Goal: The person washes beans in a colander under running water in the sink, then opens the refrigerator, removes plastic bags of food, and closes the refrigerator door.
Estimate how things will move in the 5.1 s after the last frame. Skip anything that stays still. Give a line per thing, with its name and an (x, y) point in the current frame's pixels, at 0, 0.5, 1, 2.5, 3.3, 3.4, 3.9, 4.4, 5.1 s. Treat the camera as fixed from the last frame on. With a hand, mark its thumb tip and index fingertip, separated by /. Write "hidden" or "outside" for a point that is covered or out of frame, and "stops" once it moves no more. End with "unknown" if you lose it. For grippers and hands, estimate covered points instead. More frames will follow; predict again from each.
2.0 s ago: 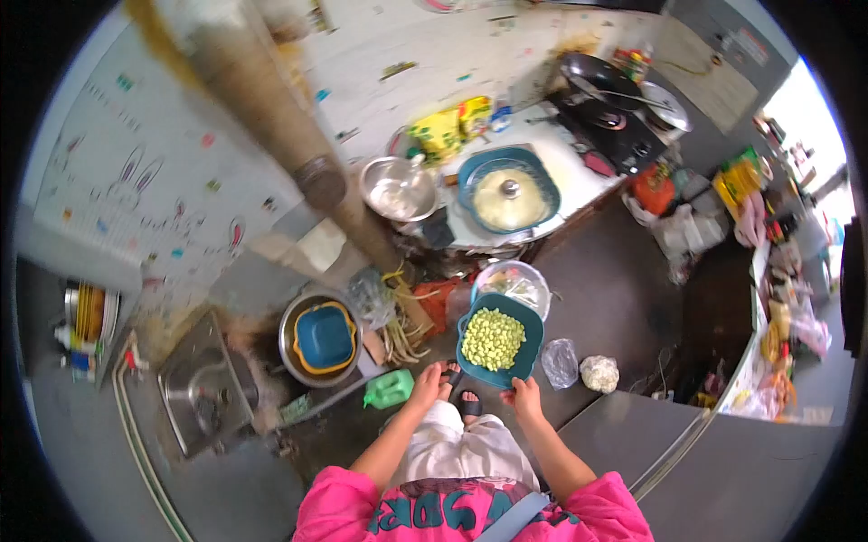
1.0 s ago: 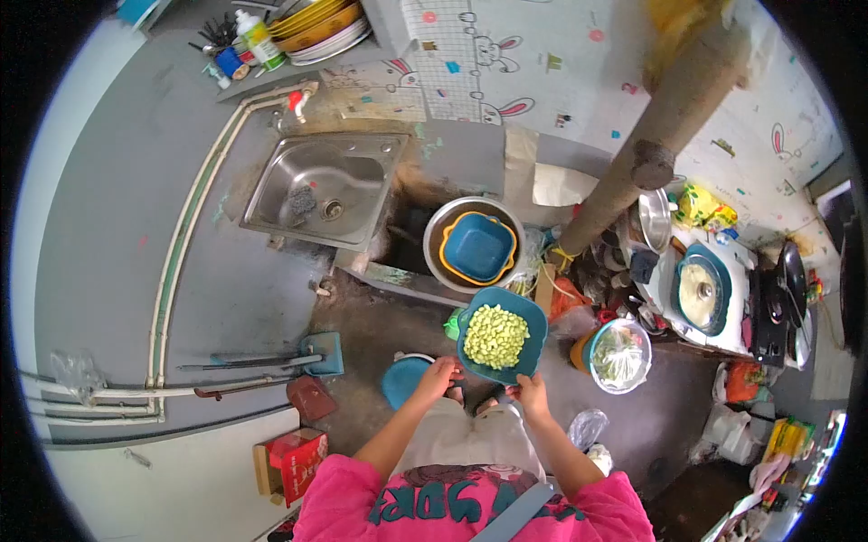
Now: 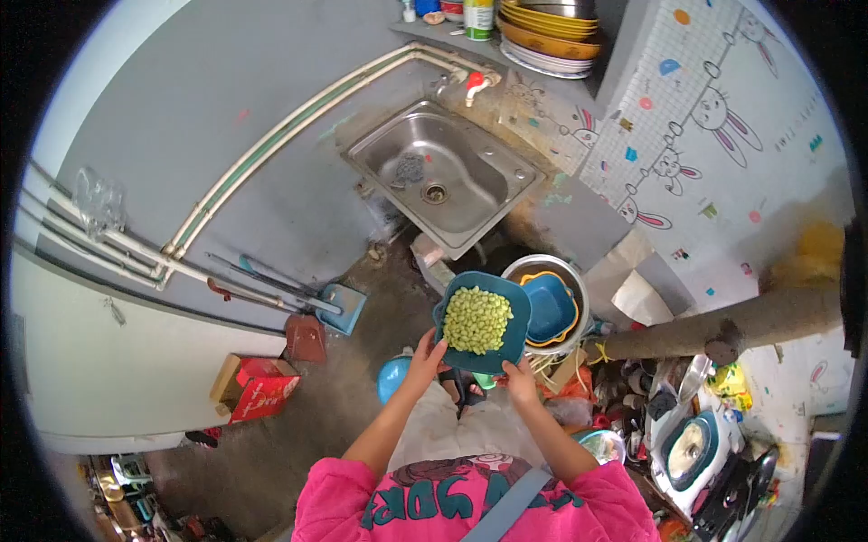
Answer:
teal plastic bowl with handles: (483, 322) (445, 276) (419, 192) (471, 136) (466, 124) (467, 124) (468, 135) (458, 130) (497, 184)
shelled green beans: (476, 320) (440, 276) (416, 192) (469, 136) (462, 125) (465, 126) (465, 135) (453, 128) (498, 188)
red tap handle: (475, 80) (475, 80) (475, 80) (485, 86) (487, 97) (487, 97) (487, 97) (484, 88) (482, 79)
left hand: (443, 338)/(438, 328) (413, 295)/(403, 284) (384, 200)/(391, 195) (472, 83)/(481, 63) (435, 127)/(443, 127) (432, 129)/(441, 126) (435, 136)/(445, 133) (428, 134)/(437, 133) (464, 176)/(475, 179)
right hand: (505, 360)/(505, 353) (472, 312)/(471, 310) (423, 213)/(424, 220) (459, 152)/(469, 154) (462, 143)/(478, 154) (463, 142)/(478, 151) (474, 135)/(495, 140) (461, 88)/(484, 80) (521, 267)/(525, 269)

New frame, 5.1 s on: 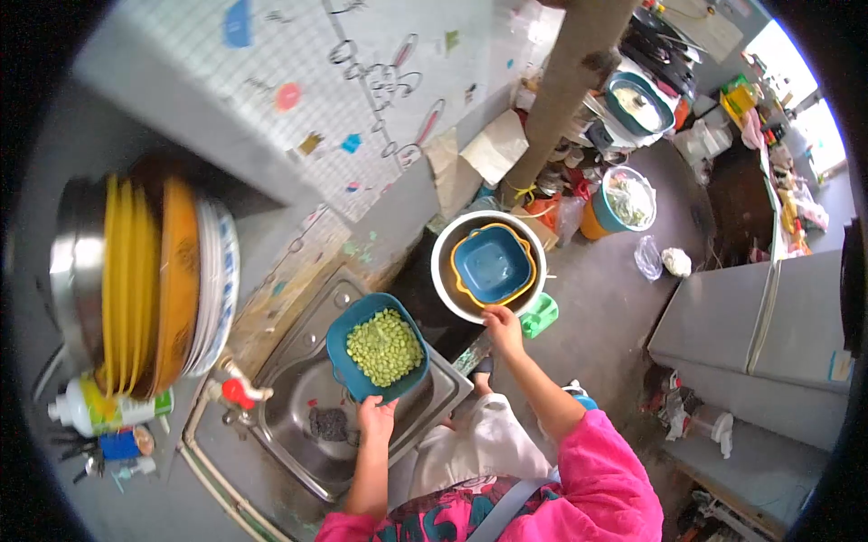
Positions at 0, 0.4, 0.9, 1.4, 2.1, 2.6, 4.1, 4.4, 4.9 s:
teal plastic bowl with handles: (378, 348) (424, 310) (417, 317) (380, 347) (335, 378) (338, 366) stops
yellow plastic colander: (492, 267) (492, 267) (490, 265) (482, 290) (436, 377) (440, 376) (442, 386) stops
blue square plastic bowl: (492, 264) (492, 264) (490, 262) (483, 287) (442, 376) (446, 372) (512, 289) (504, 280) (490, 276)
shelled green beans: (384, 347) (431, 305) (422, 313) (387, 346) (340, 378) (342, 365) stops
left hand: (378, 397)/(373, 378) (425, 354)/(419, 336) (418, 360)/(410, 341) (386, 395)/(380, 377) (353, 416)/(355, 398) (360, 403)/(362, 385) (355, 394)/(368, 378) (357, 400)/(366, 384) (355, 401)/(360, 383)
right hand: (487, 314)/(486, 308) (502, 296)/(502, 300) (502, 286)/(501, 291) (521, 315)/(519, 315) (491, 365)/(488, 341) (498, 356)/(499, 341) (531, 322)/(525, 319) (514, 301)/(515, 306) (491, 309)/(487, 313)

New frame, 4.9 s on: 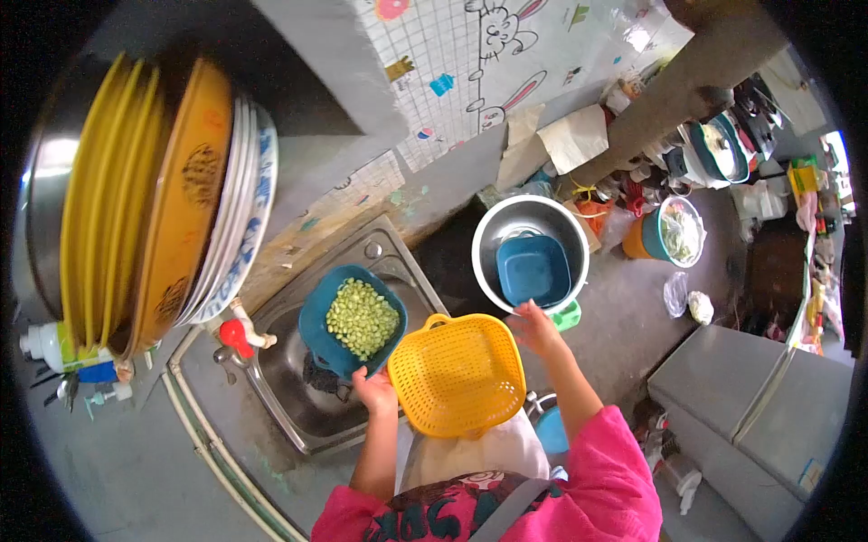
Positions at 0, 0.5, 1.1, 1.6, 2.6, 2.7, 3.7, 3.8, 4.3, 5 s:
teal plastic bowl with handles: (353, 321) (348, 340) (339, 383) (288, 409) (299, 391) (327, 375) hidden hidden hidden hidden
yellow plastic colander: (457, 375) (476, 369) (416, 362) (378, 346) (395, 329) (393, 332) (364, 347) (364, 346) (347, 344) (327, 346)
shelled green beans: (361, 318) (360, 327) (373, 358) (392, 349) (396, 332) (392, 335) (362, 348) (362, 346) (345, 343) (324, 342)
left hand: (362, 366)/(372, 346) (351, 377)/(352, 363) (339, 410)/(311, 379) (314, 421)/(277, 408) (315, 415)/(306, 407) (338, 394)/(336, 390) (343, 381)/(335, 370) (342, 383)/(334, 372) (326, 385)/(315, 374) (311, 396)/(295, 381)
right hand: (528, 304)/(521, 306) (530, 388)/(523, 364) (457, 384)/(459, 364) (416, 366)/(419, 350) (440, 364)/(444, 344) (437, 368)/(438, 347) (411, 345)/(415, 326) (357, 344)/(356, 316) (231, 353)/(205, 331) (330, 373)/(319, 347)

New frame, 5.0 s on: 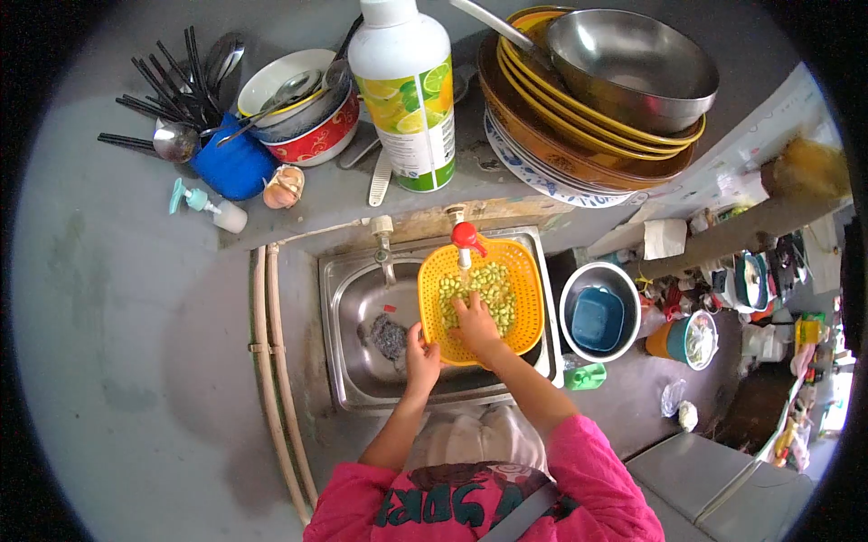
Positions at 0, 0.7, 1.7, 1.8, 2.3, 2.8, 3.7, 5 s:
yellow plastic colander: (480, 301) (476, 298) (482, 295) (479, 294) (481, 287) (490, 280) (535, 307) (497, 296)
shelled green beans: (479, 297) (470, 303) (468, 302) (463, 302) (481, 301) (484, 297) (522, 321) (503, 315)
left hand: (434, 342)/(422, 322) (428, 338)/(415, 317) (434, 337)/(423, 321) (431, 337)/(420, 321) (435, 328)/(422, 314) (433, 310)/(425, 292) (460, 259)/(458, 269) (489, 330)/(487, 288)
right hand: (456, 329)/(459, 301) (465, 310)/(454, 296) (475, 319)/(474, 303) (480, 300)/(482, 284) (463, 324)/(454, 303) (537, 301)/(542, 290) (567, 348)/(563, 337) (534, 340)/(531, 327)

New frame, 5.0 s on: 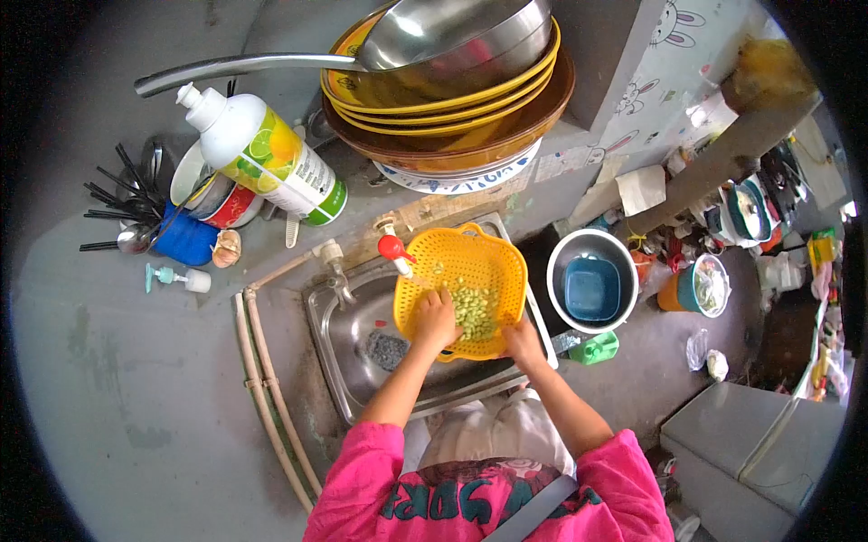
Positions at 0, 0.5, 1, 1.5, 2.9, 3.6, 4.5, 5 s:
yellow plastic colander: (460, 293) (444, 290) (436, 301) (443, 292) (428, 301) (452, 310) (436, 301) (443, 295)
shelled green beans: (469, 310) (457, 302) (431, 309) (454, 309) (424, 303) (451, 314) (430, 321) (434, 309)
left hand: (460, 328)/(447, 288) (448, 297)/(448, 287) (469, 324)/(471, 310) (443, 328)/(438, 296) (450, 314)/(463, 297) (411, 346)/(405, 331) (412, 358)/(405, 337) (423, 354)/(415, 333)
right hand: (506, 328)/(502, 315) (487, 326)/(482, 315) (481, 330)/(476, 323) (490, 326)/(486, 314) (474, 337)/(471, 326) (503, 328)/(498, 319) (449, 313)/(437, 289) (426, 321)/(421, 301)

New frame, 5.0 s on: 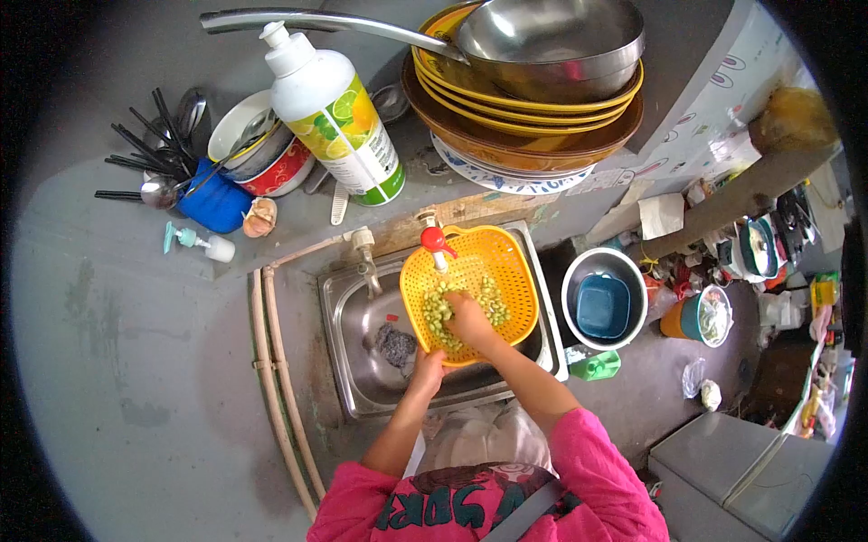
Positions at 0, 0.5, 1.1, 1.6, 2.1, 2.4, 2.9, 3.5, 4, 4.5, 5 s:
yellow plastic colander: (469, 295) (481, 299) (471, 298) (471, 296) (485, 302) (476, 297) stops
shelled green beans: (458, 308) (480, 304) (464, 319) (467, 311) (488, 308) (473, 307) (470, 301) (470, 313) (460, 309) (469, 301) (477, 297)
right hand: (450, 319)/(447, 298) (446, 311)/(449, 285) (482, 302)/(484, 279) (455, 329)/(451, 305) (452, 303)/(450, 284) (469, 322)/(456, 312) (458, 344)/(462, 298) (491, 273)/(483, 269) (481, 303)/(473, 294) (465, 320)/(461, 316) (450, 330)/(450, 322)

